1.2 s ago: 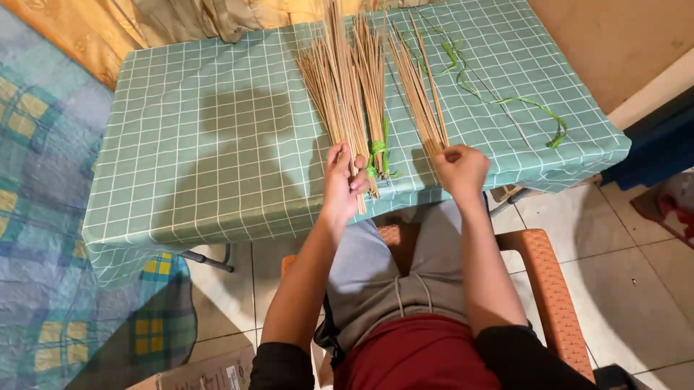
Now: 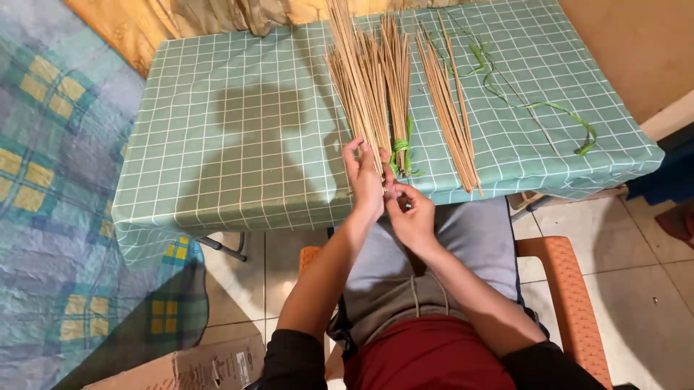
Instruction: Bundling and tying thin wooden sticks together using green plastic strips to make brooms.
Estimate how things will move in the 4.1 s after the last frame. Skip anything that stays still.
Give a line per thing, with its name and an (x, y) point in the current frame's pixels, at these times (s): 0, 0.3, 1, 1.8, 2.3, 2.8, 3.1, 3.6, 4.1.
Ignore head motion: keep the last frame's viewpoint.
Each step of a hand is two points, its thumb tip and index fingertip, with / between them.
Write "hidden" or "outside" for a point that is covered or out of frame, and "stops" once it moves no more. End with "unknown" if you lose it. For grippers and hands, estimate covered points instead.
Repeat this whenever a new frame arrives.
untied bundle of thin wooden sticks: (359, 95) (339, 102) (326, 96) (346, 101) (350, 95) (364, 93) (363, 93) (342, 95) (342, 100)
left hand: (362, 145)/(363, 137) (347, 140)/(365, 145) (338, 143)/(361, 148) (352, 145)/(371, 155) (358, 144)/(375, 156) (367, 141)/(387, 150) (392, 141)/(391, 152) (352, 141)/(379, 161) (353, 151)/(386, 171)
right hand: (390, 194)/(388, 190) (383, 204)/(383, 192) (388, 204)/(389, 193) (452, 175)/(462, 169) (471, 163)/(472, 166) (429, 176)/(424, 181) (394, 194)/(393, 190) (404, 193)/(398, 200) (407, 187)/(396, 182)

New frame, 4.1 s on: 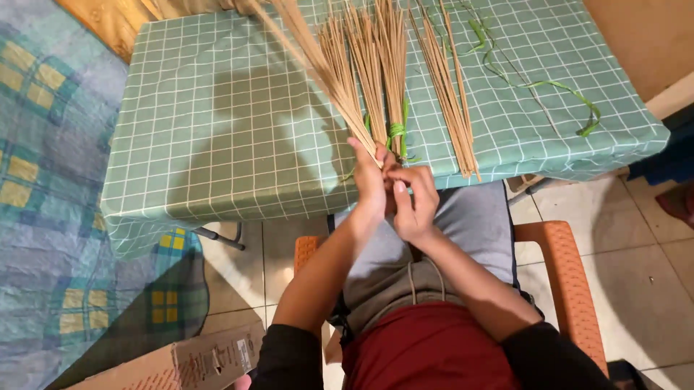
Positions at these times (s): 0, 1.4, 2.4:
untied bundle of thin wooden sticks: (331, 85) (350, 83) (342, 87)
few thin wooden sticks: hidden (473, 61) (515, 67)
right hand: (401, 176)/(390, 170) (487, 143)/(489, 144) (508, 139)/(507, 142)

